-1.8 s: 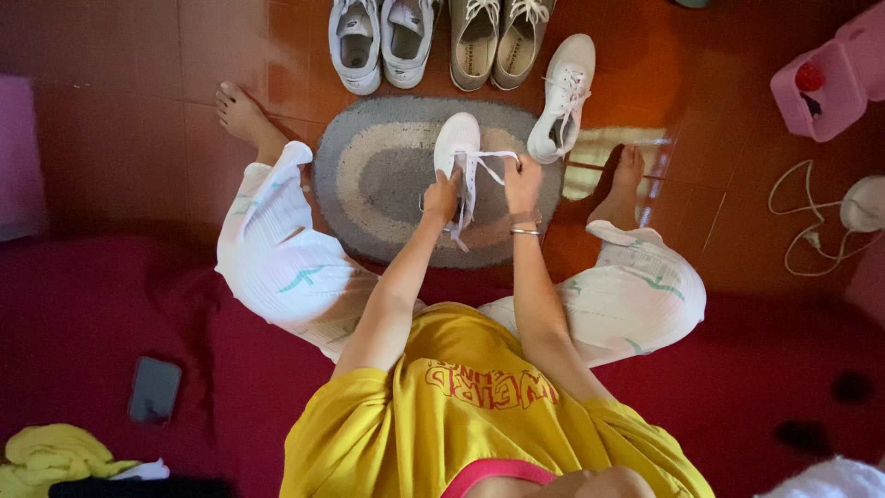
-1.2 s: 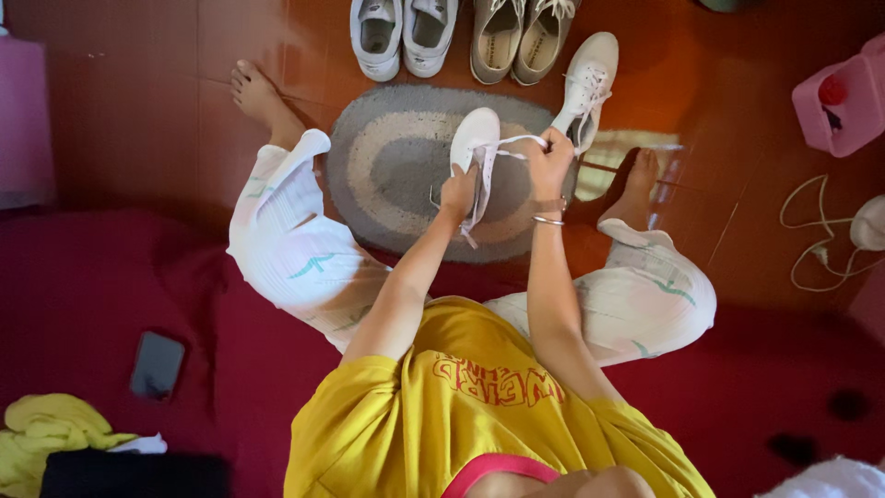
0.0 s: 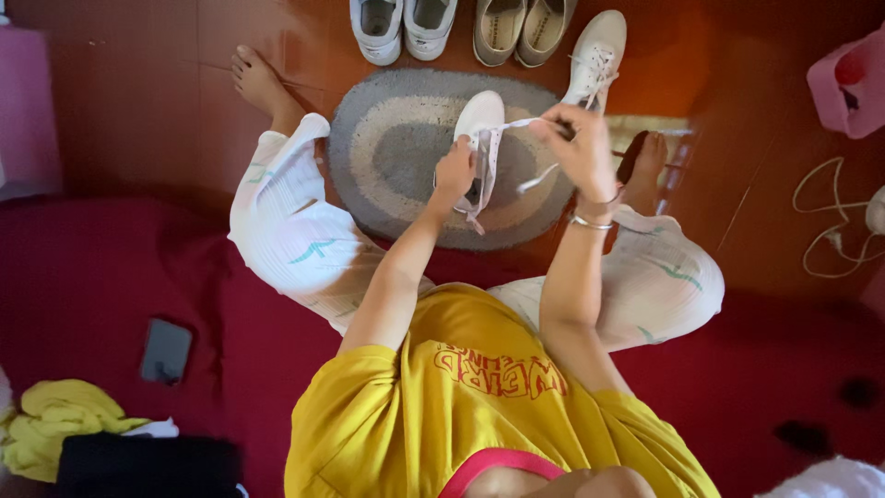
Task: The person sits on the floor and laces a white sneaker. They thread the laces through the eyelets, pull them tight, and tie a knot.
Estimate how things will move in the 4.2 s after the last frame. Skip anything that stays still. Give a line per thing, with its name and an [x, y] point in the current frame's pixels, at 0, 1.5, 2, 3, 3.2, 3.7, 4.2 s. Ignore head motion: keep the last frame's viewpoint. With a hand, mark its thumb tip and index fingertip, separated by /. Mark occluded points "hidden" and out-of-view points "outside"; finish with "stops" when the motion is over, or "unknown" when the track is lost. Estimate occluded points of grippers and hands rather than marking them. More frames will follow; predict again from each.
white sneaker: [476, 141] [482, 141] [497, 172] stops
white shoelace: [517, 126] [450, 163] [435, 191] [409, 193] [404, 199] [384, 183] [389, 200]
left hand: [475, 150]/[468, 135] [476, 133]/[474, 117] [409, 176]/[410, 164] [288, 196]/[285, 167] [285, 198]/[277, 168] [242, 171]/[238, 150] [285, 182]/[285, 151]
right hand: [533, 122]/[538, 126] [442, 201]/[431, 190] [421, 293]/[410, 282] [478, 272]/[478, 259] [487, 265]/[489, 251] [483, 269]/[487, 256] [489, 228]/[487, 218]

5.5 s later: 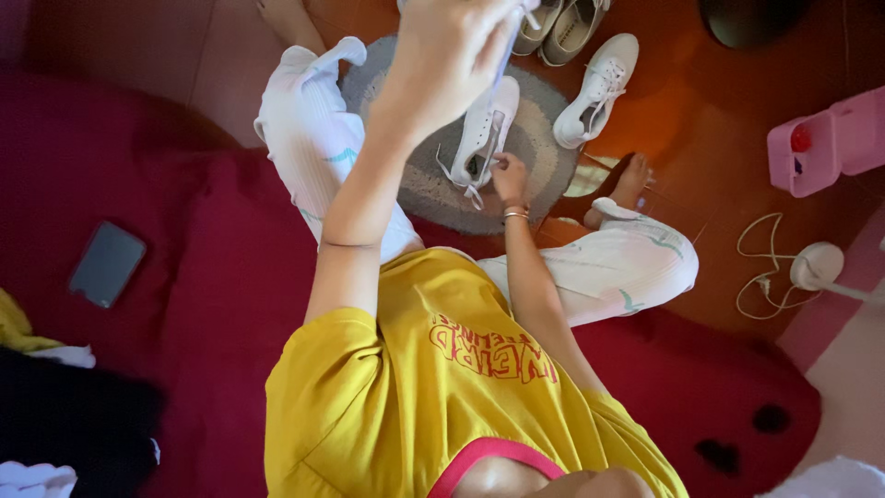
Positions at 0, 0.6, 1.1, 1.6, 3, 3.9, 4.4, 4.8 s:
white sneaker: [484, 131] [487, 110] [487, 110] [482, 123] [477, 121] [486, 147] [495, 132] [495, 132]
white shoelace: [498, 83] [562, 111] [469, 193] hidden [459, 35] [673, 60] [577, 104] [530, 82]
left hand: [513, 18]/[518, 14] [753, 99]/[807, 74] [751, 109]/[792, 76] unknown
right hand: [492, 162]/[492, 152] [615, 107]/[616, 90] [571, 129]/[573, 123] [473, 144]/[480, 138] [465, 133]/[473, 141] [491, 116]/[497, 107] [545, 159]/[532, 147] [570, 194]/[556, 203]

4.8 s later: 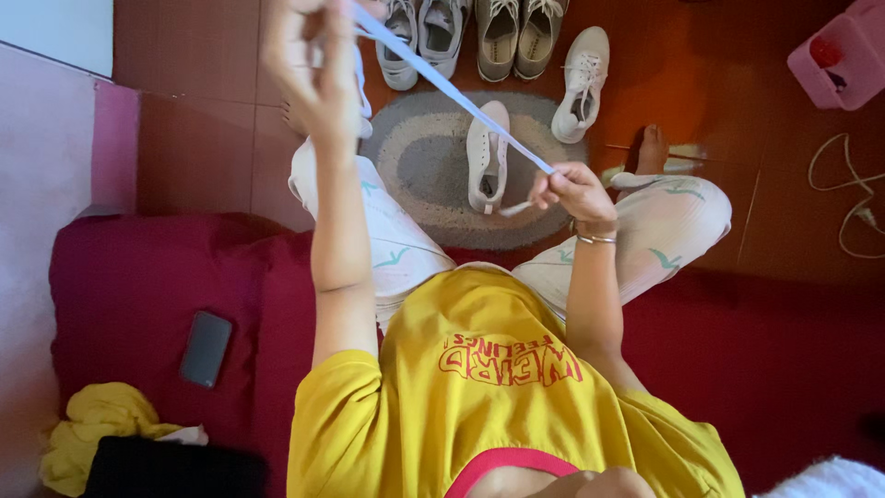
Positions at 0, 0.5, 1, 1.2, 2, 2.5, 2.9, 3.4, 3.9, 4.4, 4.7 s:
white shoelace: [449, 91] [454, 93] [480, 92] [464, 118] [455, 135] [441, 131] [442, 137] [444, 136] [444, 136] [447, 144] [452, 148]
left hand: [338, 1]/[348, 10] [284, 38]/[293, 49] [306, 49]/[316, 59] [308, 60]/[318, 69] [476, 150]/[468, 155] [470, 141]/[467, 145] [473, 148]/[468, 156] [475, 148]/[470, 152] [476, 155]/[467, 153] [476, 187]/[462, 179] [477, 182]/[466, 186]
right hand: [550, 178]/[541, 190] [653, 148]/[639, 163] [693, 139]/[676, 158] [630, 123]/[626, 145] [443, 107]/[444, 121] [480, 116]/[479, 115] [484, 154]/[482, 154] [476, 155]/[477, 153] [478, 159]/[481, 159] [481, 163]/[483, 165] [484, 175]/[489, 174]

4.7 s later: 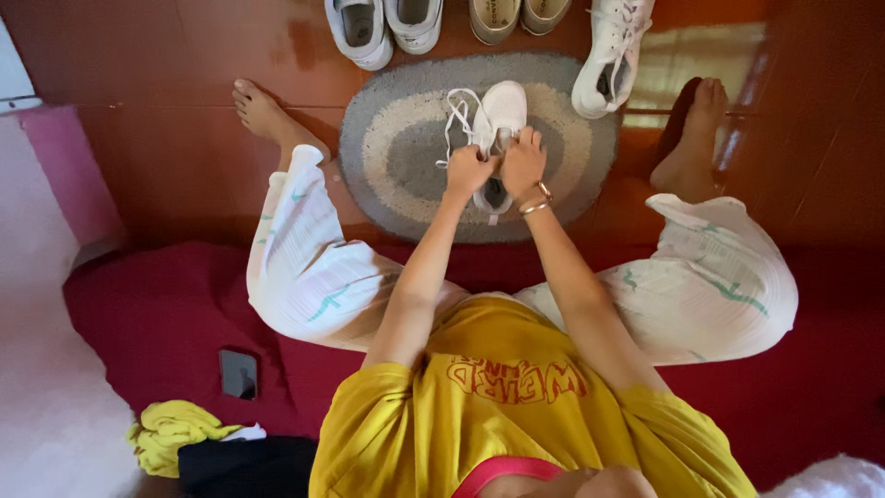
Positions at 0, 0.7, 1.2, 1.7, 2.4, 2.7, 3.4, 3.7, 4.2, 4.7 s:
white sneaker: [498, 141] [499, 148] [501, 153] [501, 165] [501, 165] [501, 165] [503, 144] stops
white shoelace: [462, 119] [505, 176] [509, 184] [450, 136] [520, 275] [536, 141] [476, 82] stops
left hand: [496, 159]/[482, 162] [505, 156]/[489, 159] [501, 159]/[483, 161] [430, 121]/[428, 92] [526, 175]/[579, 124] [556, 149]/[580, 90] [507, 134]/[509, 123] [500, 148]/[504, 139] stops
right hand: [503, 153]/[509, 151] [528, 254]/[536, 245] [534, 276]/[539, 273] [547, 207]/[554, 203] [550, 209]/[542, 198] [556, 138]/[558, 131] [530, 123]/[536, 119] [528, 124]/[535, 120] stops

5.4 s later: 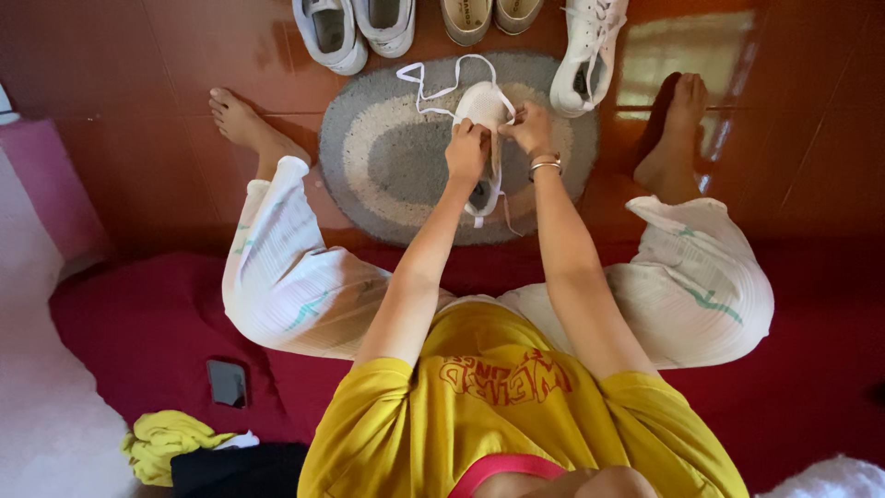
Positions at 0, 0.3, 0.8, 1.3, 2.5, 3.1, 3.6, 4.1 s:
white sneaker: [480, 145] [480, 143] [482, 138] [489, 148] [453, 117] [451, 139] [448, 111] [450, 119]
white shoelace: [454, 86] [454, 83] [452, 86] [480, 129] [464, 131] [473, 140] [452, 95] [469, 100]
left hand: [486, 140]/[485, 134] [487, 137]/[486, 132] [485, 161]/[485, 147] [487, 267]/[482, 260] [446, 131]/[438, 137] [423, 78]/[422, 96] [409, 14]/[428, 31] [439, 69]/[418, 49]
right hand: [500, 128]/[511, 118] [498, 127]/[510, 119] [492, 159]/[504, 151] [494, 161]/[502, 166] [480, 174]/[483, 183] [485, 206]/[492, 203] [454, 177]/[464, 174] [457, 158]/[471, 157]

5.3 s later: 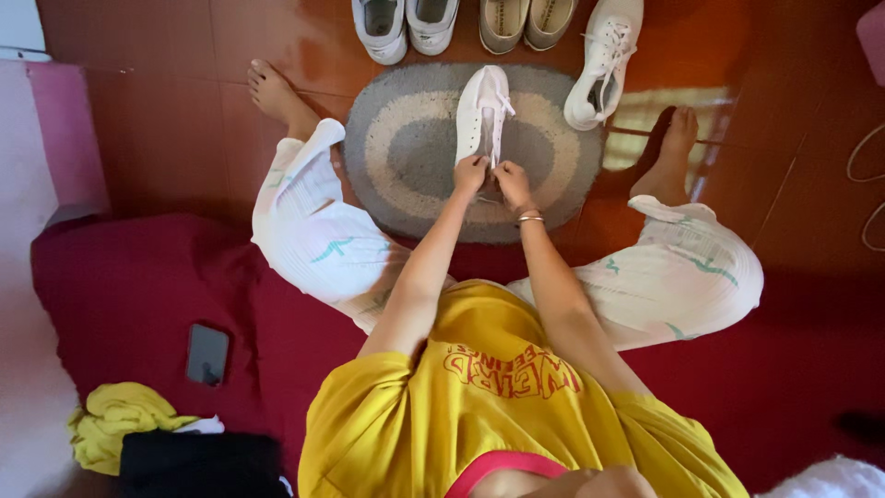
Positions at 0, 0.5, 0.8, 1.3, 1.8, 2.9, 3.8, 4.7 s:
white sneaker: [480, 127] [471, 131] [474, 128] [475, 127] [473, 129] [471, 161] [466, 126] [464, 195]
white shoelace: [496, 118] [490, 142] [493, 188] [495, 217] [484, 241] [515, 242] [464, 190] [513, 189]
left hand: [492, 148]/[490, 154] [488, 145]/[487, 154] [490, 145]/[489, 151] [489, 144]/[489, 152] [486, 146]/[487, 152] [442, 227]/[446, 227] [463, 241]/[466, 239] [462, 140]/[468, 144]
right hand: [492, 165]/[489, 171] [487, 194]/[489, 198] [496, 224]/[501, 226] [500, 280]/[505, 277] [495, 322]/[503, 315] [536, 266]/[528, 252] [455, 138]/[464, 144] [556, 221]/[543, 209]

